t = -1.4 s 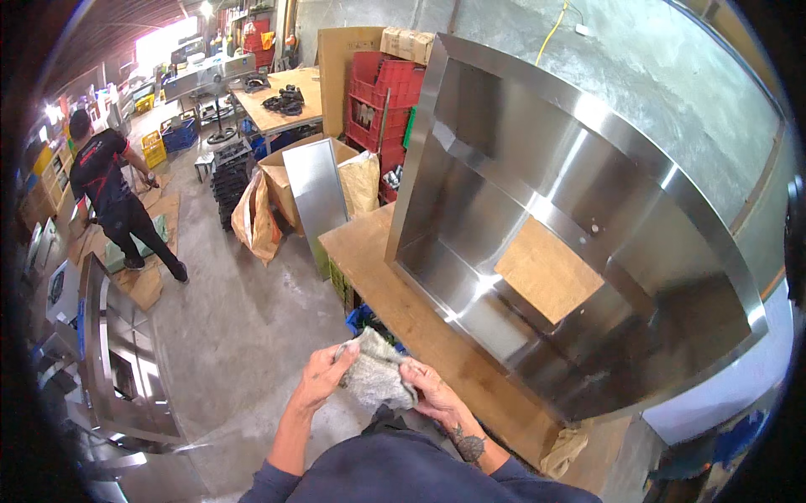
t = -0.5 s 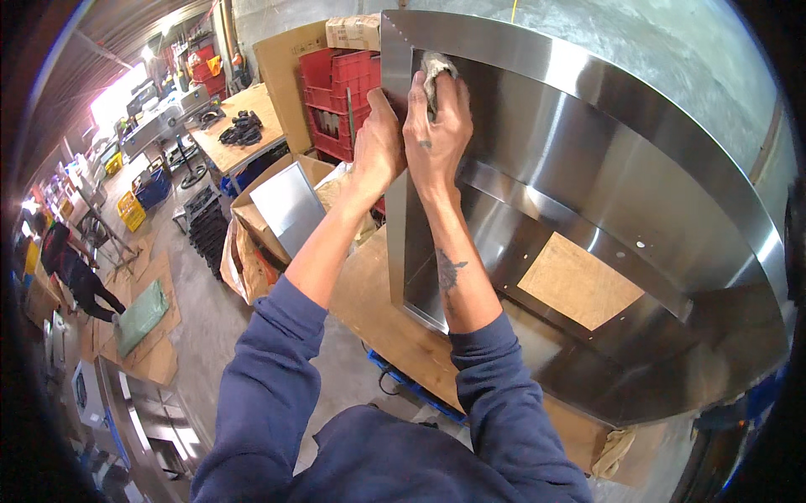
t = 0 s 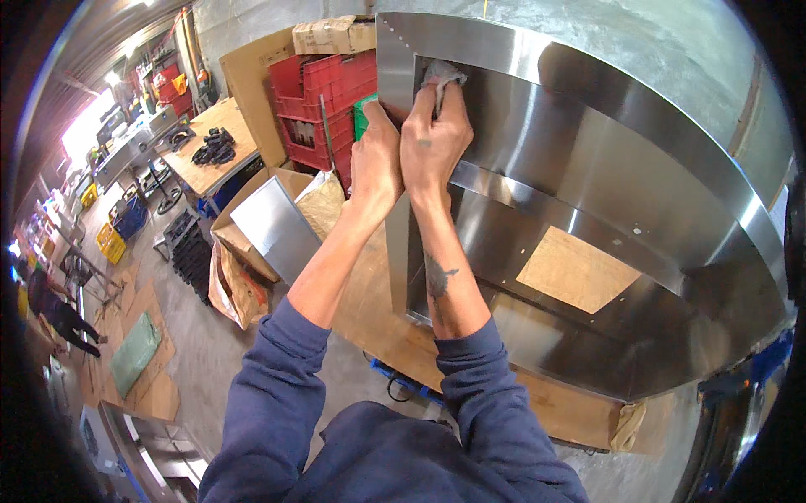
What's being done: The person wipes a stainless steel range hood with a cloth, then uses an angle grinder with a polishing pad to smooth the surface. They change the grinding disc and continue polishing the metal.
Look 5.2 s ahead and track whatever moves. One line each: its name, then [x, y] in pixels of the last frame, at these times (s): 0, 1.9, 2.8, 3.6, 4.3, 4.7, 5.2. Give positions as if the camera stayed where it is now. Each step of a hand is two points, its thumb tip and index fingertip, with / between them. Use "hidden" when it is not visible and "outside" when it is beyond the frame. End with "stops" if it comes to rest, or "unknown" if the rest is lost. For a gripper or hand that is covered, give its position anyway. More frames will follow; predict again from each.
grey wiping cloth: [441, 78] [725, 389] [704, 305] [706, 306] [718, 300] [637, 249] [450, 163]
left hand: [409, 129]/[380, 119] [334, 114]/[307, 95] [330, 119]/[306, 94] unknown
right hand: [422, 87]/[423, 81] [703, 390]/[707, 384] [679, 295]/[684, 291] [696, 302]/[701, 297] [699, 300]/[707, 298] [614, 251]/[620, 244] [441, 170]/[439, 158]

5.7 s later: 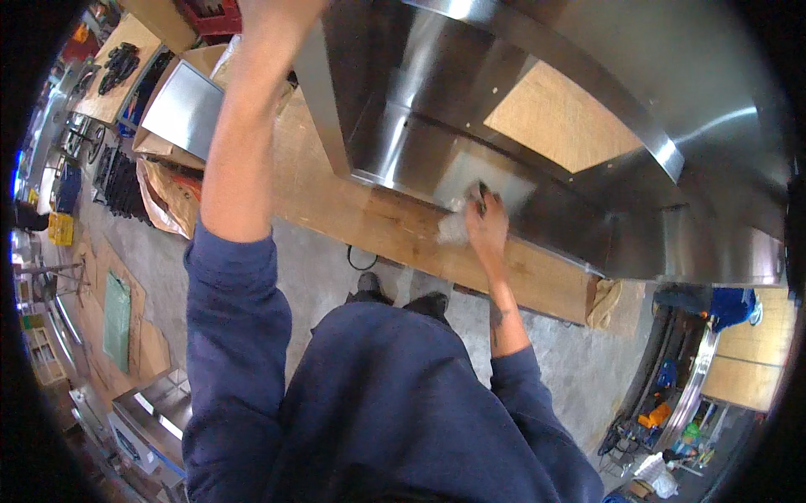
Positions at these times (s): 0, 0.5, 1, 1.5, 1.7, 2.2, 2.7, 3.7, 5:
grey wiping cloth: [461, 216] [531, 304] [576, 318] [566, 308] [566, 308] [566, 308] [566, 308] [566, 308] [548, 285]
right hand: [470, 198]/[475, 184] [530, 288]/[532, 280] [564, 292]/[564, 284] [561, 282]/[565, 275] [455, 367]/[443, 358] [413, 428]/[420, 420] [421, 415]/[423, 404] [434, 416]/[434, 406] [532, 273]/[530, 255]

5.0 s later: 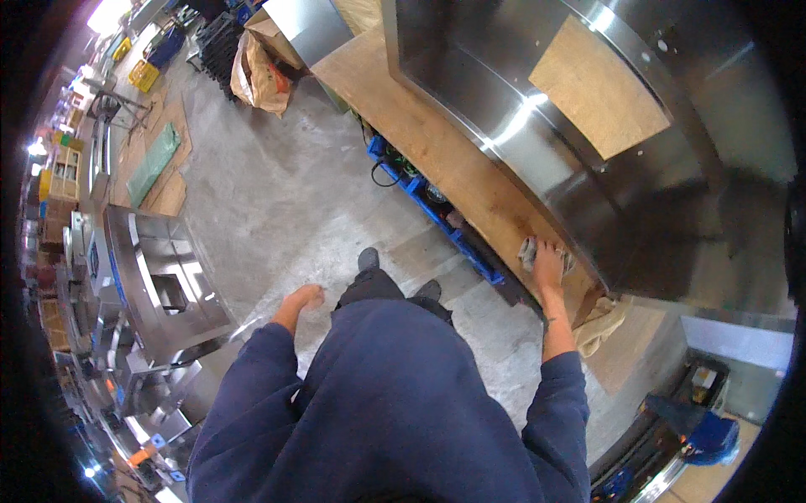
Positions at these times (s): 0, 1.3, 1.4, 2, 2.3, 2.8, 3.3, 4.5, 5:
grey wiping cloth: [543, 255] [278, 85] [283, 87] [344, 77] [355, 79] [352, 78] [356, 86] [281, 85] [312, 115]
left hand: [324, 295]/[321, 295] [324, 121]/[326, 122] [330, 123]/[332, 122] [393, 94]/[391, 102] [405, 95]/[404, 101] [407, 89]/[408, 91] [415, 92]/[414, 91] [318, 114]/[323, 108] [359, 136]/[365, 141]
right hand: [537, 260]/[542, 238] [352, 111]/[361, 124] [357, 108]/[361, 123] [439, 110]/[452, 109] [436, 114]/[449, 112] [436, 114]/[449, 111] [439, 114]/[453, 112] [442, 112]/[458, 108] [384, 142]/[370, 128]

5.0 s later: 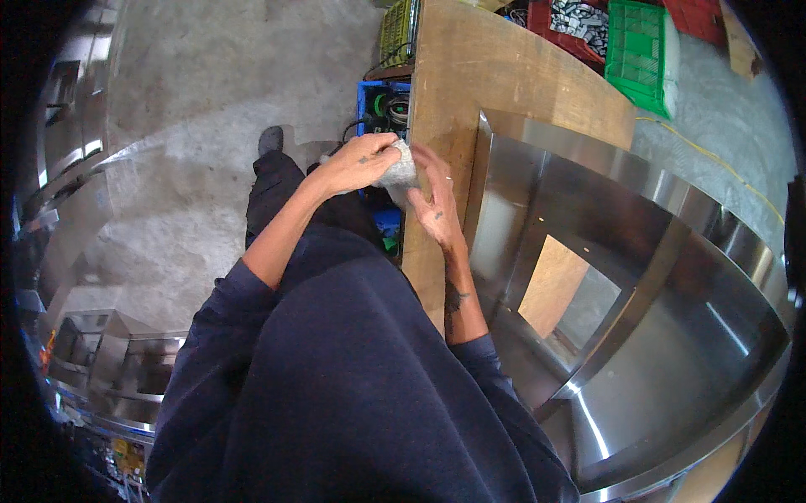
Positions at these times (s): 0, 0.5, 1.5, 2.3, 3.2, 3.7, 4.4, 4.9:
grey wiping cloth: [398, 166] [448, 116] [456, 109] [453, 98] [456, 104] [454, 179] [363, 242] [282, 307]
left hand: [396, 154]/[393, 157] [452, 121]/[443, 118] [481, 142]/[476, 139] [477, 124]/[472, 124] [476, 137]/[471, 136] [440, 196]/[441, 187] [369, 208]/[367, 207] [249, 134]/[246, 140]
right hand: [411, 188]/[414, 156] [478, 166]/[484, 155] [457, 202]/[477, 193] [455, 202]/[475, 194] [456, 202]/[475, 194] [470, 215]/[492, 205] [362, 272]/[361, 279] [248, 330]/[249, 329]

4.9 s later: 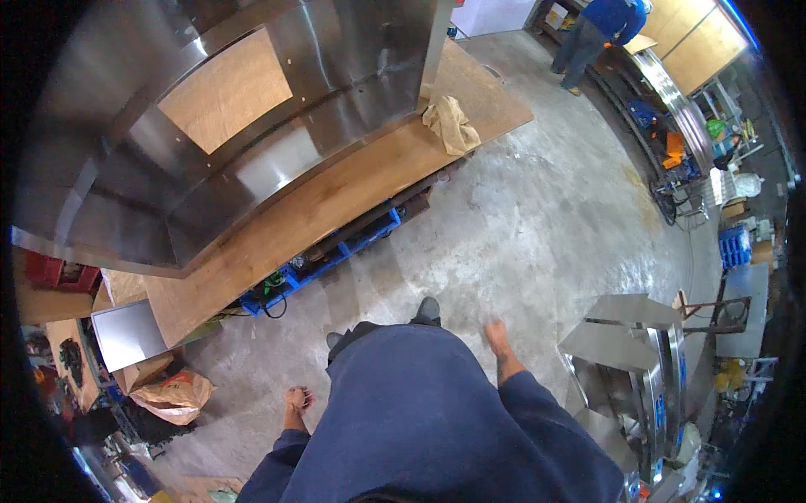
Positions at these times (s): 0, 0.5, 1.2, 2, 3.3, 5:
grey wiping cloth: [402, 325] [488, 321] [529, 278] [512, 95] hidden hidden
tan rag: [451, 124] [451, 124] [493, 88] [476, 106] hidden hidden
left hand: [302, 384]/[308, 383] [392, 209]/[389, 209] [488, 92]/[478, 94] [443, 151]/[432, 151] [448, 330]/[451, 330] [328, 345]/[329, 335]
right hand: [483, 322]/[487, 318] [499, 321]/[498, 320] [532, 278]/[531, 276] [525, 108]/[522, 102] [144, 192]/[129, 186] unknown

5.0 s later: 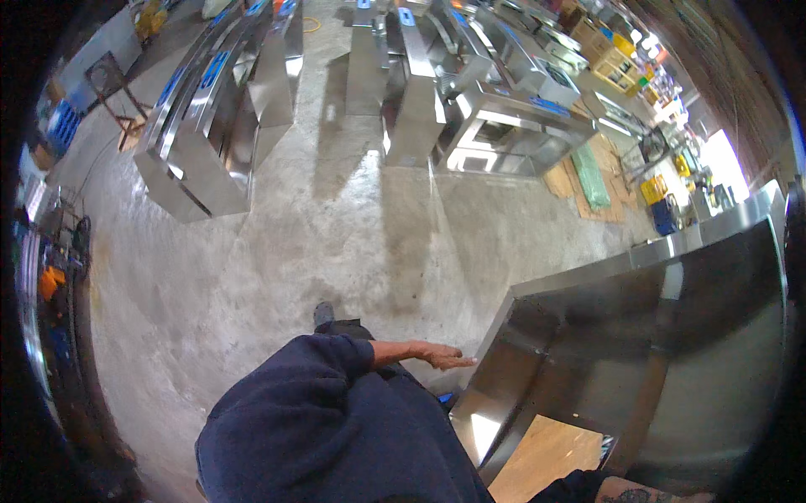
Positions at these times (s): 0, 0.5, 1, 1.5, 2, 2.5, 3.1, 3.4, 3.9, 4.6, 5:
stainless steel range hood: hidden [558, 192] [391, 42] outside [329, 14] [322, 65] [307, 93] [311, 92] [312, 77] [307, 66] [315, 73]
left hand: [471, 363]/[460, 362] [409, 299]/[414, 292] [353, 204]/[356, 201] outside outside/[352, 1] [295, 22]/[318, 40] [286, 24]/[304, 41] [288, 21]/[305, 38] [290, 18]/[304, 23] [308, 7]/[312, 16] [307, 14]/[312, 22]

